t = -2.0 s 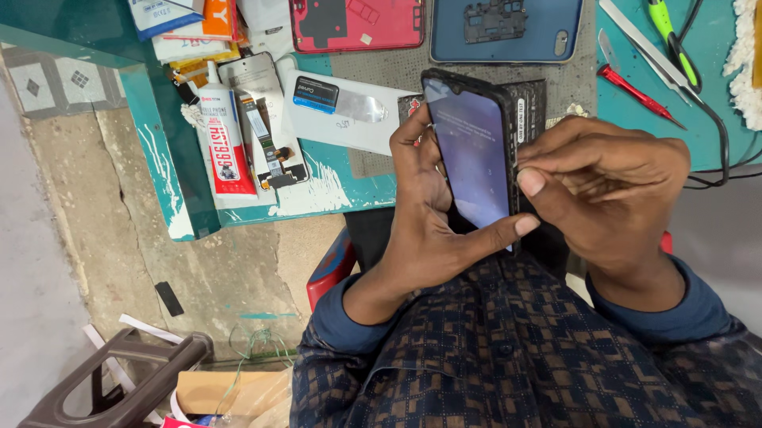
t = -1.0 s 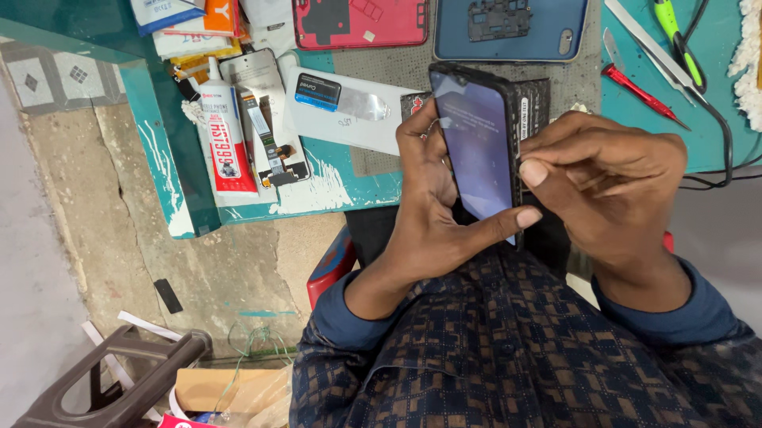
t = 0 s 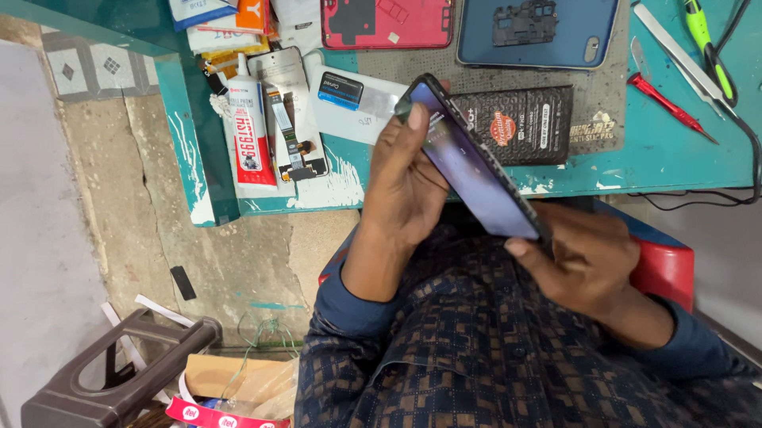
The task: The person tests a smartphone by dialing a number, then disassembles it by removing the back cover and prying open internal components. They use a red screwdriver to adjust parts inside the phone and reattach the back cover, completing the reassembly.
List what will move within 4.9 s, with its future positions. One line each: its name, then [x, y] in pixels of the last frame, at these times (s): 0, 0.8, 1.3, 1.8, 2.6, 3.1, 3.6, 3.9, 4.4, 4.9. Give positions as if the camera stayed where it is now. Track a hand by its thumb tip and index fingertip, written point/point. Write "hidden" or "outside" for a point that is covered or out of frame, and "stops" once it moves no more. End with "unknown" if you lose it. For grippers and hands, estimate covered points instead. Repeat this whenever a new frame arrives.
smartphone with exposed battery: [474, 160] [488, 195] [476, 195] [473, 194] [476, 195] [480, 194] [481, 188] [468, 188] [498, 116] [498, 118]
left hand: [419, 112]/[446, 90] [476, 149]/[456, 138] [480, 161]/[446, 153] [482, 160]/[448, 157] [488, 159]/[449, 160] [490, 155]/[460, 155] [474, 151]/[448, 149] [453, 175]/[445, 158] [421, 146]/[392, 108] [399, 31]/outside
right hand: [510, 237]/[519, 207] [530, 188]/[529, 183] [509, 191]/[514, 185] [506, 189]/[510, 185] [514, 194]/[518, 190] [515, 193]/[517, 186] [534, 193]/[523, 177] [506, 240]/[500, 209] [511, 163]/[532, 116] [532, 134]/[563, 111]

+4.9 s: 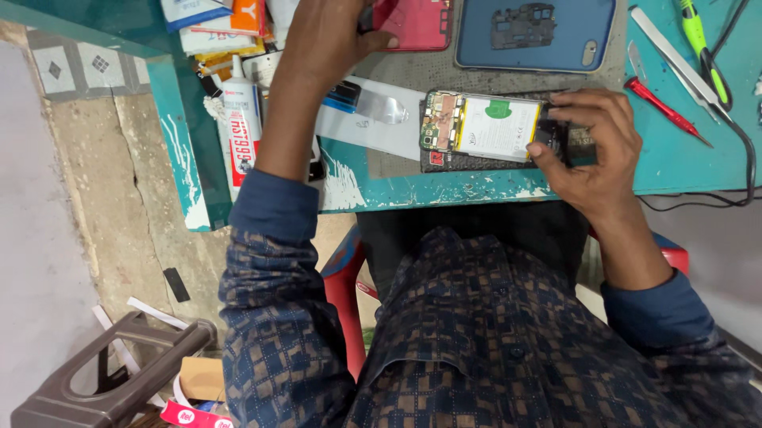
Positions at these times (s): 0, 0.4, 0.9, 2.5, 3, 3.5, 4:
left hand: [392, 38]/outside [397, 29]/[382, 2] [374, 16]/[378, 14] [378, 16]/outside [402, 58]/[406, 49] [497, 35]/[487, 14] [516, 37]/[518, 6]
right hand: [524, 143]/[555, 122] [527, 136]/[559, 114] [528, 137]/[558, 114] [536, 132]/[564, 114] [535, 133]/[562, 115] [542, 132]/[565, 114] [562, 126]/[574, 111]

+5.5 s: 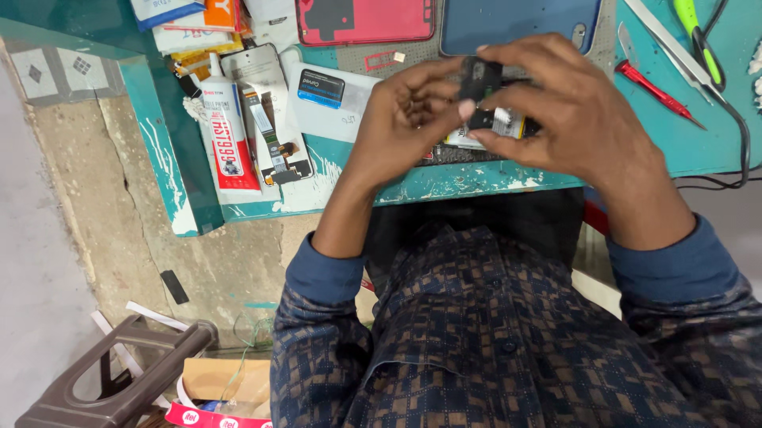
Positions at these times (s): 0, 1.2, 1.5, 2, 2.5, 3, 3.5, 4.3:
black motherboard cover plate: [479, 92] [450, 128] [447, 127] [444, 127] [446, 127] [446, 128] [450, 132] [450, 121]
red precision screwdriver: [657, 93] [657, 93] [657, 93] [657, 93] [657, 93] [657, 93] [657, 93] [630, 92]
left hand: [469, 116]/[463, 61] [447, 162]/[393, 101] [444, 161]/[390, 100] [436, 157]/[394, 97] [439, 155]/[428, 106] [445, 155]/[397, 79] [441, 160]/[438, 104] [436, 157]/[433, 122]
right hand: [482, 137]/[498, 101] [458, 165]/[458, 105] [458, 171]/[451, 105] [457, 166]/[447, 107] [462, 149]/[444, 88] [462, 151]/[450, 70] [465, 151]/[457, 81] [647, 106]/[646, 88]

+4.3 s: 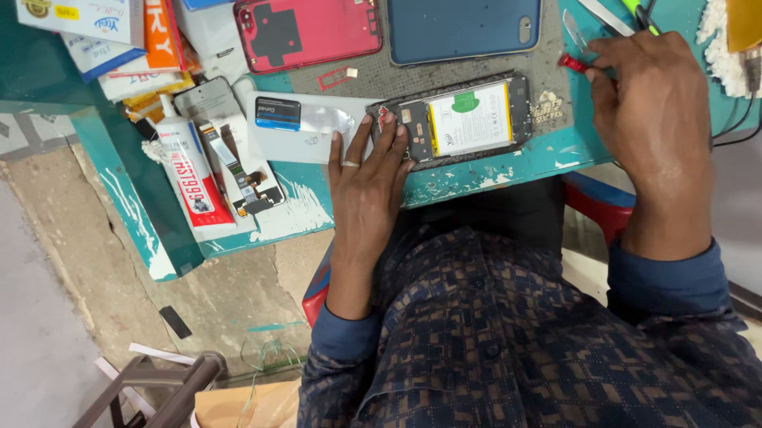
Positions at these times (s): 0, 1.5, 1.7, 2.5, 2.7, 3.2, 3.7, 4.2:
red precision screwdriver: [592, 71] hidden hidden [501, 179] [492, 172] [497, 110] [529, 120] [534, 112]
left hand: [409, 162]/[401, 127] [407, 153]/[403, 98] [408, 151]/[403, 96] [467, 178]/[476, 171] [464, 168]/[473, 161] [443, 150]/[452, 150] [441, 163]/[435, 155] [459, 166]/[448, 145]

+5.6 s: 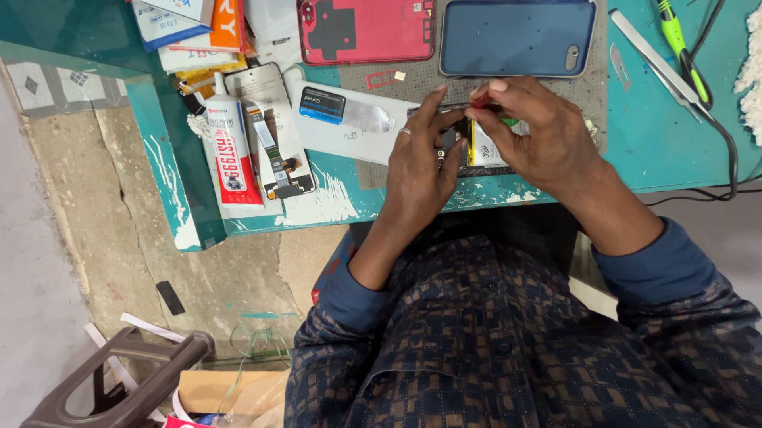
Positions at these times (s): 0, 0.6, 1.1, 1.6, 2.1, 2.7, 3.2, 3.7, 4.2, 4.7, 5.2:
red precision screwdriver: [481, 102] [477, 122] [475, 126] [479, 130] [470, 128] [469, 130] [463, 138] [466, 144] [656, 131] [652, 129] [649, 127]
left hand: [463, 141]/[439, 88] [462, 156]/[442, 108] [463, 158]/[436, 108] [464, 160]/[430, 97] [467, 168]/[426, 92] [466, 169]/[428, 89] [467, 167]/[427, 87] [467, 163]/[433, 81] [465, 39]/[458, 28] [478, 29]/[466, 28] [446, 17]/[423, 13]
right hand: [471, 115]/[495, 84] [472, 139]/[491, 107] [469, 140]/[486, 111] [472, 145]/[484, 109] [467, 146]/[481, 112] [463, 148]/[479, 117] [462, 152]/[468, 118] [465, 148]/[477, 129] [620, 132]/[741, 131] [618, 128]/[729, 132] [615, 130]/[721, 136]

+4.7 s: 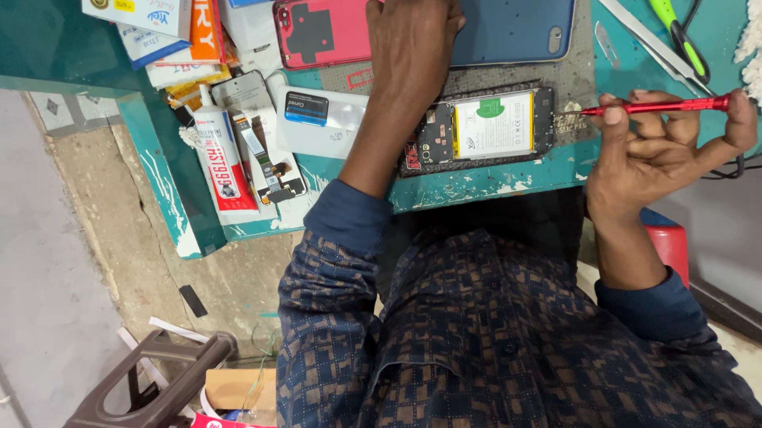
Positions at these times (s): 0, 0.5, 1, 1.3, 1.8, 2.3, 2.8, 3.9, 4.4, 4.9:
red precision screwdriver: [651, 107] [648, 105] [559, 101] [548, 104] [524, 104] [479, 147] [466, 153] [465, 149] [453, 163] [457, 156]
left hand: [461, 15]/[449, 15] [420, 6]/[396, 4] [435, 137]/[407, 92] [430, 142]/[410, 96] [437, 153]/[409, 108] [454, 170]/[407, 129] [449, 173]/[416, 147] [455, 165]/[410, 124] [455, 167]/[429, 120] [456, 164]/[417, 111]
right hand: [616, 109]/[735, 105] [613, 111]/[725, 110] [518, 117]/[642, 85] [497, 116]/[621, 80] [489, 128]/[586, 74] [468, 163]/[502, 120] [459, 166]/[472, 133] [457, 166]/[458, 132] [452, 172]/[459, 156] [454, 167]/[462, 147]

